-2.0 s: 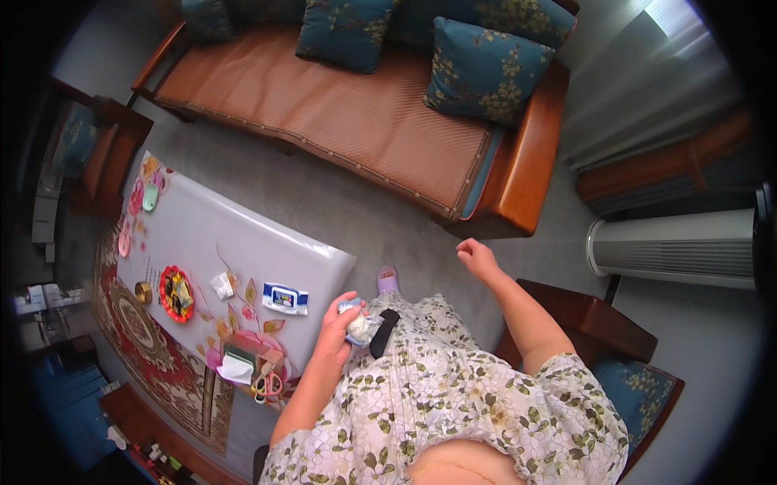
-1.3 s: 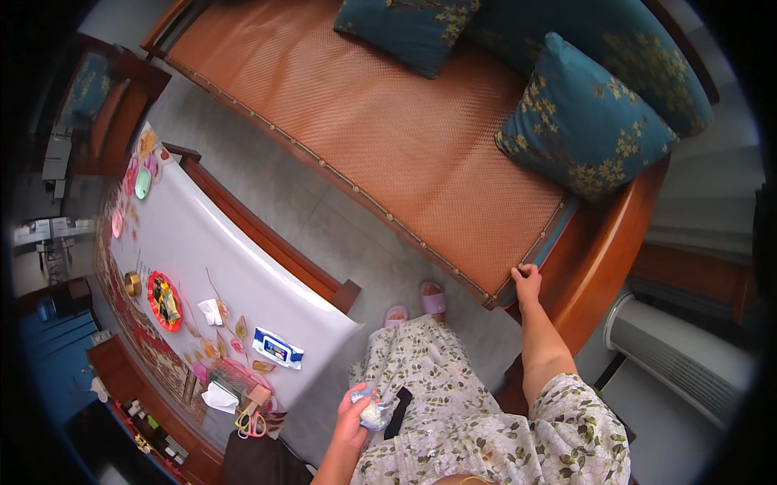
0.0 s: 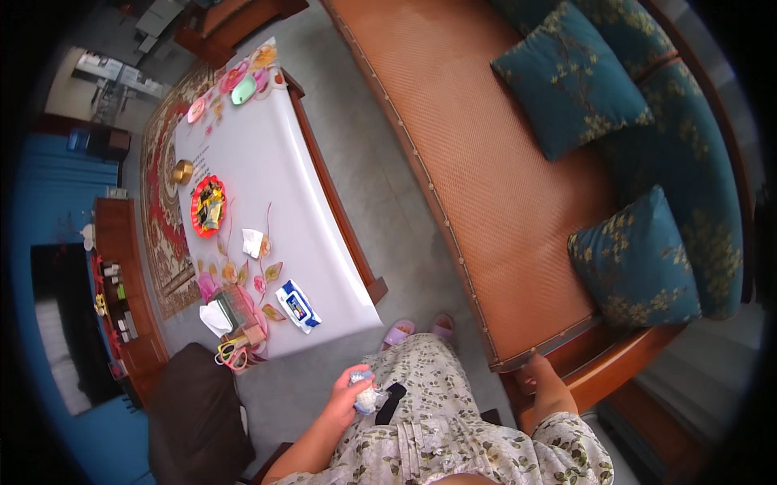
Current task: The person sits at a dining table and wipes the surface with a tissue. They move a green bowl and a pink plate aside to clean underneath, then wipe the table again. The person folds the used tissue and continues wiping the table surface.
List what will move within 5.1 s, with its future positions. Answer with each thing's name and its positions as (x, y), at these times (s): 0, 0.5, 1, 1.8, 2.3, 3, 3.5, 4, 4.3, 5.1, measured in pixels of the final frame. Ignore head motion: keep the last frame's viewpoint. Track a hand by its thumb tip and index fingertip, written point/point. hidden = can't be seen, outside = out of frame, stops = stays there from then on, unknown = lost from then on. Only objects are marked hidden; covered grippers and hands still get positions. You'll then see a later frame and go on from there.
blue and white cloth: (367, 395) (341, 365) (338, 290) (268, 194) hidden hidden hidden (335, 109) (332, 126) (327, 138)
left hand: (369, 381)/(366, 368) (330, 344)/(332, 333) (337, 279)/(327, 257) (268, 188)/(266, 176) (335, 174)/(334, 176) (364, 139)/(367, 142) (362, 122)/(374, 126) (330, 110)/(333, 109) (316, 131)/(318, 130) (323, 130)/(323, 134)
right hand: (524, 366)/(527, 364) (501, 306)/(500, 304) (534, 275)/(532, 273) (379, 154)/(375, 154) (354, 95)/(354, 101) (342, 93)/(341, 93) (369, 23)/(377, 22) (330, 97)/(332, 99) (324, 101)/(323, 102) (283, 91)/(286, 89)

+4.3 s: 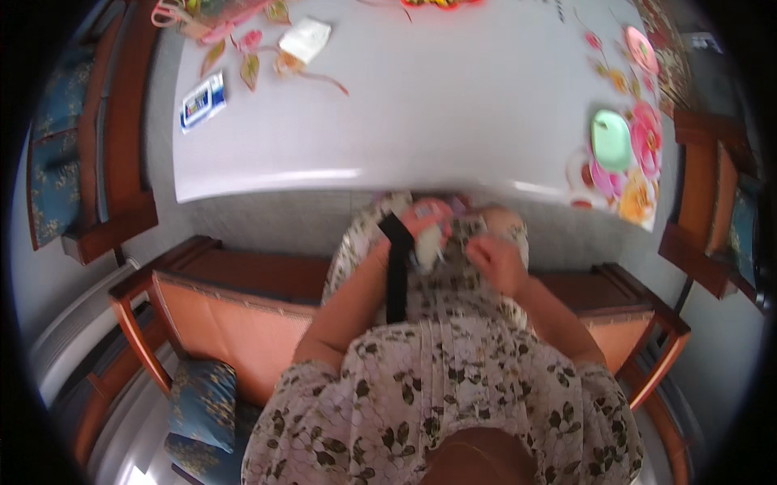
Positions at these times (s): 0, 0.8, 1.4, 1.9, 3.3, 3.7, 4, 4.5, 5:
blue and white cloth: (429, 240) (384, 246) (392, 285) (441, 298) (290, 243) (253, 200) (231, 176) (213, 135) (198, 148)
white folded tissue: (305, 39) (305, 39) (305, 39) (305, 39) (305, 39) (305, 39) (305, 39) (305, 42) (270, 3)
left hand: (438, 212)/(445, 210) (402, 248)/(397, 243) (342, 263)/(371, 238) (408, 310)/(412, 253) (261, 227)/(281, 225) (235, 182)/(240, 176) (220, 156)/(217, 150) (201, 117)/(192, 128) (186, 134)/(184, 138)
right hand: (473, 254)/(476, 251) (545, 212)/(548, 215) (492, 273)/(491, 260) (444, 293)/(447, 258) (488, 230)/(490, 225) (479, 212)/(481, 207) (440, 114)/(440, 109) (330, 32)/(344, 17) outside

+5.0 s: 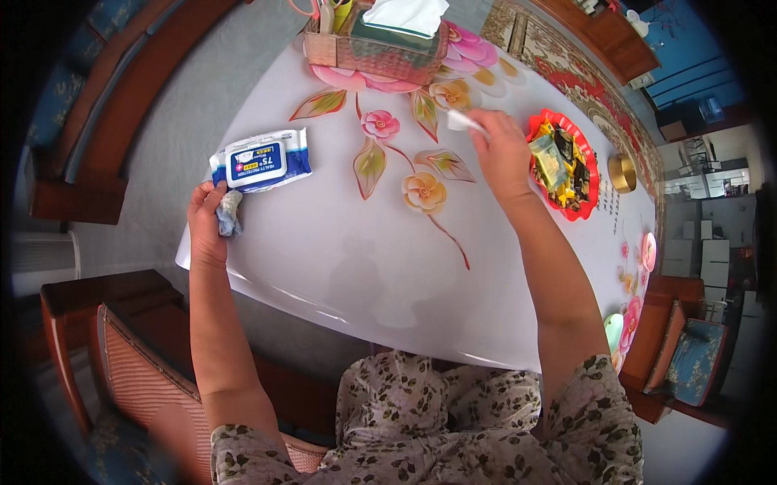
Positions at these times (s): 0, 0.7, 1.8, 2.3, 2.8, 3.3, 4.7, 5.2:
white folded tissue: (463, 121) (437, 138) (443, 149) (445, 148) (436, 147) (437, 138) (421, 159) (424, 153)
right hand: (472, 134)/(473, 115) (447, 158)/(449, 147) (465, 143)/(466, 146) (469, 147)/(476, 143) (461, 161)/(465, 141) (461, 146)/(468, 135) (453, 155)/(434, 145) (452, 148)/(438, 143)

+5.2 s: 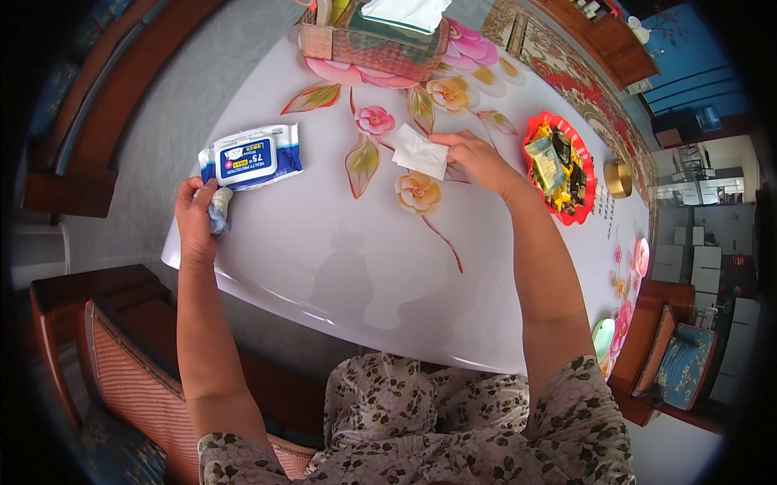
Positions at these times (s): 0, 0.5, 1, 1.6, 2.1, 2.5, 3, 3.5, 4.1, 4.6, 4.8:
blue and white cloth: (220, 210) (221, 209) (220, 210) (221, 210) (228, 216) (212, 221) (194, 235) (189, 233) (184, 234) stops
blue and white wet wipes pack: (250, 158) (250, 157) (250, 158) (251, 158) (249, 160) (224, 154) (192, 158) (184, 163) (183, 159) (181, 162) (180, 164)
white folded tissue: (420, 152) (413, 157) (459, 115) (436, 150) (363, 91) (467, 218) (393, 212) (278, 225) (390, 278) (442, 227) (531, 269)
left hand: (211, 180)/(206, 184) (213, 180)/(207, 183) (212, 180)/(208, 183) (212, 180)/(207, 184) (215, 190)/(208, 195) (193, 196)/(190, 200) (172, 211)/(176, 202) (171, 212)/(174, 196) stops
right hand: (449, 147)/(433, 141) (422, 150)/(436, 143) (472, 114)/(482, 114) (441, 172)/(441, 159) (376, 93)/(372, 91) (472, 216)/(469, 217) (406, 211)/(402, 213) (296, 223)/(290, 227) (413, 284)/(404, 284) (457, 235)/(454, 235) (538, 271)/(535, 269)

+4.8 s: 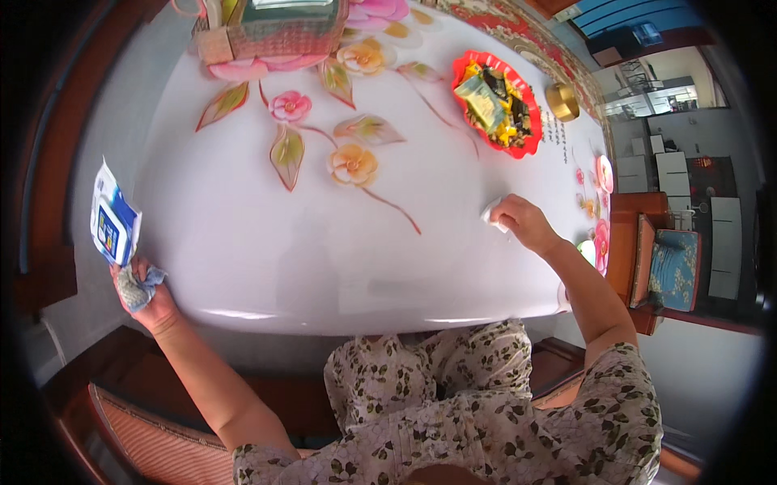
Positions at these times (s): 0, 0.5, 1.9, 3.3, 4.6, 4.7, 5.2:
blue and white cloth: (136, 287) (139, 287) (150, 252) (304, 266) (397, 228) (396, 226) (371, 224)
blue and white wet wipes pack: (114, 217) (119, 220) (157, 189) (264, 194) stops
white folded tissue: (494, 213) (485, 146) (287, 281) (506, 233) (548, 171) (546, 171) (554, 203)
left hand: (116, 267)/(117, 256) (117, 268)/(117, 256) (131, 234)/(127, 238) (284, 244)/(279, 238) (386, 199)/(379, 193) (384, 198)/(377, 191) (360, 198)/(352, 185)
right hand: (502, 214)/(498, 213) (492, 151)/(490, 150) (310, 294)/(304, 290) (521, 241)/(520, 240) (544, 184)/(539, 180) (543, 179)/(539, 175) (551, 210)/(549, 207)

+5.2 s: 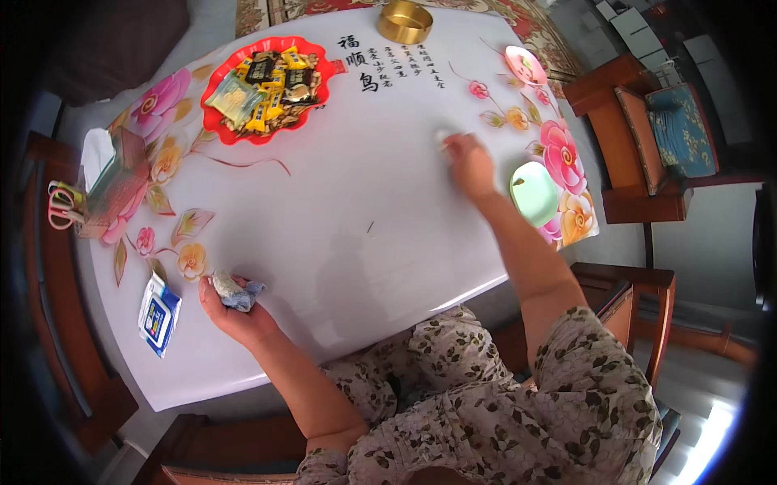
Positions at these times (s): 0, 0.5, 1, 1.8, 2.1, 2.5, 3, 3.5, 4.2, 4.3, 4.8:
blue and white cloth: (236, 292) (198, 296) (205, 297) stops
white folded tissue: (444, 141) (541, 140) (529, 187) (499, 177) (471, 189) (471, 189) (504, 166) (452, 181) (561, 121) (557, 118) (476, 166)
light green bowl: (534, 193) (534, 193) (515, 182) (397, 225) (352, 208) (329, 207) (330, 209) (325, 207) (304, 218) stops
left hand: (202, 288)/(203, 274) (186, 298)/(175, 298) (318, 241)/(310, 226) (373, 233)/(358, 210) (333, 224)/(316, 201) (313, 225)/(297, 203) (313, 225)/(296, 203) (309, 225)/(293, 203) (296, 231)/(281, 214) (297, 231)/(282, 214) (306, 227)/(286, 209)
right hand: (444, 152)/(439, 149) (539, 151)/(536, 146) (529, 188)/(527, 183) (507, 179)/(504, 170) (516, 157)/(517, 153) (502, 196)/(502, 187) (511, 182)/(513, 174) (470, 196)/(463, 185) (561, 123)/(562, 117) (558, 120)/(558, 113) (496, 172)/(485, 160)

